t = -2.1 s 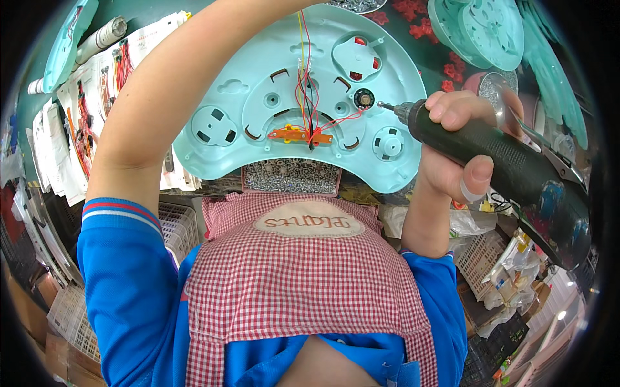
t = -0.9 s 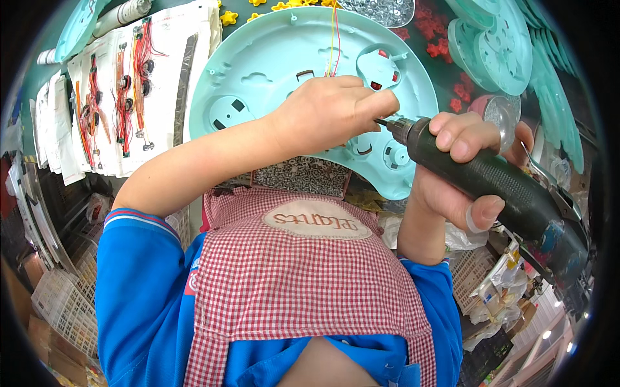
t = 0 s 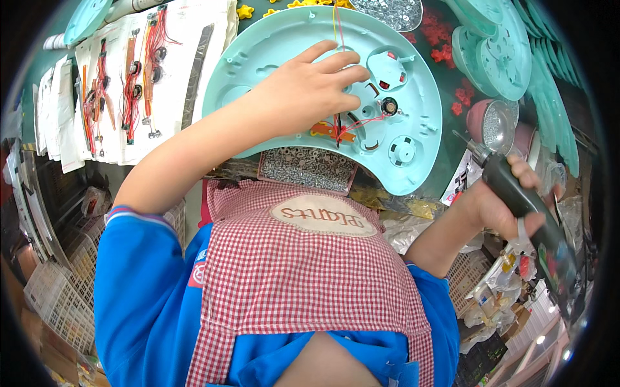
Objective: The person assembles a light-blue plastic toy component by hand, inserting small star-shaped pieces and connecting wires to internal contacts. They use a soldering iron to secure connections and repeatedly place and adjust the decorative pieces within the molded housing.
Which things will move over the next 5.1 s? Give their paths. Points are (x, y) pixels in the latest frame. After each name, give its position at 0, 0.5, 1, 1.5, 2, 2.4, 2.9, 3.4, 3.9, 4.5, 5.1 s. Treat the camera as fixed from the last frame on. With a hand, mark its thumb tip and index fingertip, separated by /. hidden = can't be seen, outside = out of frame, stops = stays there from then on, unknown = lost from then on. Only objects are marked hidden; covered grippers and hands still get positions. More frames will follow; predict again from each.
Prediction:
black electric screwdriver: (523, 208) (508, 154) stops
light-blue plastic toy housing: (325, 87) (325, 87) (325, 87) (325, 87) (325, 87) (325, 87) (325, 87) (325, 87) (322, 84) outside hidden
wire harness with orange circuit board and speaker: (335, 128) (328, 129) (341, 128) (335, 120) (331, 121) (333, 122) (336, 124) (345, 130) (335, 127) (299, 53) hidden
left hand: (327, 99)/(340, 95) (311, 117)/(325, 92) (364, 100)/(368, 113) (314, 98)/(309, 83) (310, 145)/(298, 83) (314, 147)/(304, 86) (320, 146)/(316, 88) (337, 149)/(341, 89) (311, 141)/(309, 92) (195, 101)/(195, 92) outside
right hand: (538, 228)/(542, 175) (374, 129)/(380, 111) (360, 89)/(339, 73) (332, 91)/(326, 83) (334, 88)/(322, 82) (359, 90)/(348, 81) (360, 86)/(349, 76) (380, 117)/(371, 104) (379, 120)/(364, 98) (498, 45)/(496, 37) outside

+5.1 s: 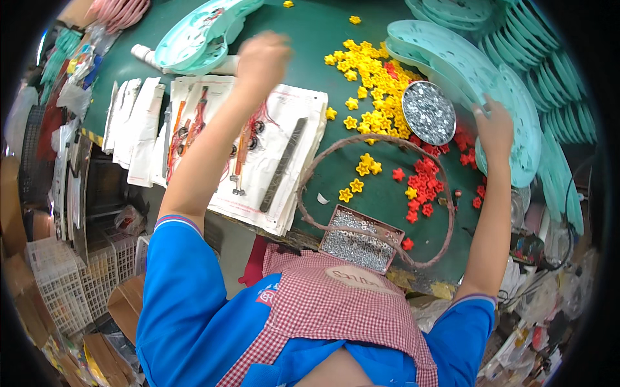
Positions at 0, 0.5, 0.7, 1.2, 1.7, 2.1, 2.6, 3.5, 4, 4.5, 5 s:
light-blue plastic toy housing: (448, 60) (400, 157) (390, 184) (380, 186) stops
yellow plastic star: hidden hidden (364, 97) (371, 222) (368, 219) stops
left hand: (283, 55)/(288, 50) (356, 96)/(359, 82) (363, 111)/(368, 87) (364, 220)/(373, 220) (364, 215)/(372, 214) (355, 256)/(365, 250) (348, 267)/(367, 258) (369, 205)/(369, 203) stops
right hand: (480, 105)/(486, 93) (434, 248)/(433, 241) (414, 266)/(412, 259) (446, 148)/(443, 134) (399, 228)/(387, 225) (396, 221)/(386, 218) (395, 223)/(394, 219) (378, 259)/(372, 250) (398, 220)/(399, 215) (394, 219)/(393, 214) (393, 218)/(393, 213)

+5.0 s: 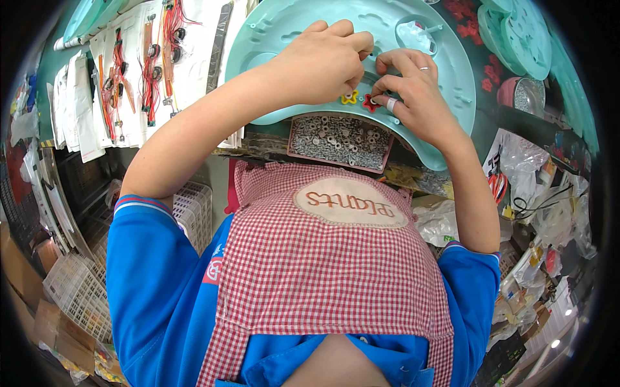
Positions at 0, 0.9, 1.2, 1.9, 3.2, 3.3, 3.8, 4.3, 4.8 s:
black electric screwdriver: (538, 131) (538, 131) (538, 131) (541, 144) (553, 145) stops
wire harness with orange circuit board and speaker: hidden hidden hidden (168, 83) (210, 88) (202, 88) (246, 113) (372, 80) (286, 43)
red and yellow wire harness with speaker: hidden hidden hidden (173, 80) (210, 113) (203, 116) (121, 121) (175, 34) (170, 35)
left hand: (346, 80)/(344, 80) (308, 117)/(315, 105) (176, 59)/(168, 65) (156, 38)/(155, 33) (213, 57)/(204, 53) (206, 70)/(195, 63) (72, 127)/(81, 125) (154, 31)/(140, 21) (239, 44)/(245, 37)
right hand: (382, 100)/(381, 93) (387, 104)/(387, 93) (400, 99)/(401, 80) (527, 135)/(539, 123) (239, 48)/outside (200, 61)/(202, 39) (195, 64)/(194, 82) outside (358, 13)/(353, 2)

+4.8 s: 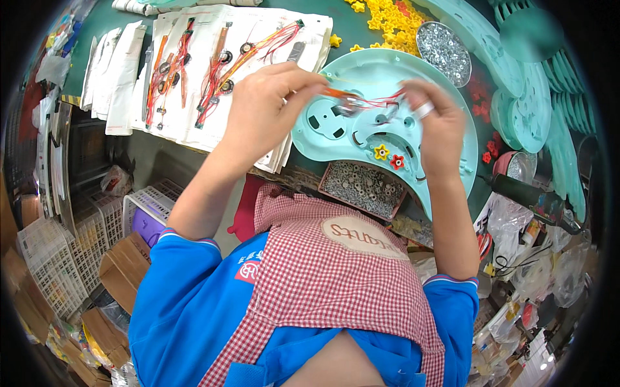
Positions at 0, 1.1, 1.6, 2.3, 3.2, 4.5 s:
black electric screwdriver: (531, 198) (523, 237) (487, 218) (452, 217) (495, 214) (498, 198)
wire harness with orange circuit board and speaker: (351, 99) (348, 103) (313, 95) (351, 143) (405, 149) (422, 135)
left hand: (317, 87)/(321, 83) (306, 97)/(306, 88) (315, 23)/(324, 13) (363, 115)/(379, 106) (394, 158)/(396, 154) (408, 155)/(410, 151)
right hand: (408, 90)/(406, 79) (532, 264)/(517, 214) (478, 240)/(470, 161) (436, 220)/(444, 161) (504, 254)/(520, 170) (484, 221)/(477, 143)

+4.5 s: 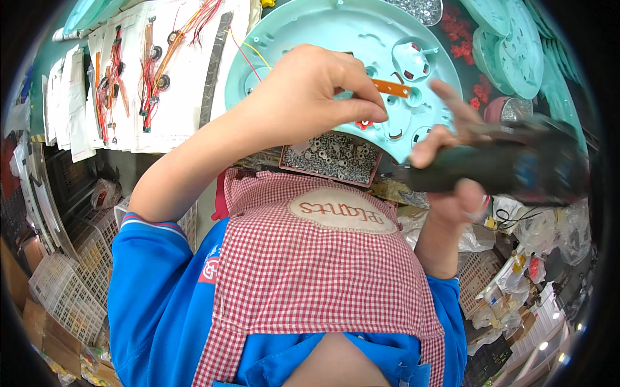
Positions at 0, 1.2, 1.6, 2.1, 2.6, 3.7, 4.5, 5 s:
black electric screwdriver: (494, 166) (472, 155) (492, 166) (472, 160) (481, 155) (428, 133) (445, 199) (466, 202)
wire harness with orange circuit board and speaker: (386, 88) (384, 111) (360, 122) (357, 120) (364, 124) (340, 116) (348, 117) (348, 117)
left hand: (370, 116)/(373, 110) (363, 112)/(363, 102) (341, 119)/(339, 113) (341, 111)/(337, 110) (348, 122)/(347, 115) (322, 130)/(325, 108) (327, 162)/(334, 150) (332, 168)/(337, 158)
right hand: (475, 199)/(461, 92) (416, 174)/(415, 109) (457, 179)/(452, 102) (441, 162)/(450, 69) (489, 197)/(478, 64) (399, 180)/(408, 58) (440, 246)/(449, 132) (483, 273)/(495, 133)

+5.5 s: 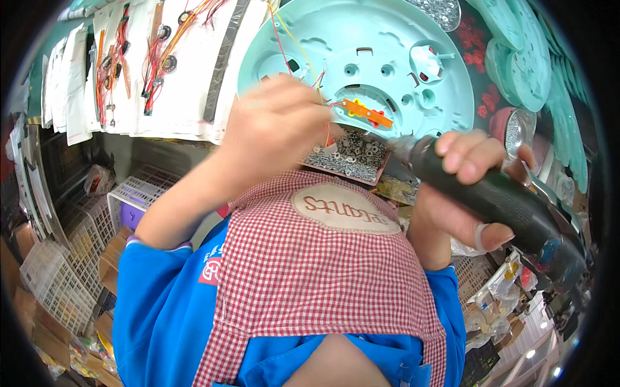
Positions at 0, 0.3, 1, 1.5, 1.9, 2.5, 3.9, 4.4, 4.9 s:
black electric screwdriver: (494, 198) (496, 169) (521, 174) (523, 188) (524, 186) (525, 183) (542, 141) (539, 157) (539, 158)
wire harness with orange circuit board and speaker: (360, 111) (334, 107) (355, 95) (358, 113) (356, 108) (363, 110) (366, 115) stops
left hand: (325, 135)/(323, 120) (270, 114)/(276, 100) (411, 107)/(418, 95) (402, 101)/(417, 103) (383, 57)/(386, 52) (412, 97)/(423, 97) (421, 78)/(422, 67) (416, 81)/(418, 71) (420, 13)/(421, 4)
right hand: (502, 270)/(530, 136) (485, 183)/(482, 90) (531, 192)/(533, 114) (524, 200)/(527, 127) (522, 200)/(527, 126) (527, 193)/(527, 119) (559, 204)/(570, 107) (547, 228)/(566, 115) (552, 209)/(564, 126)

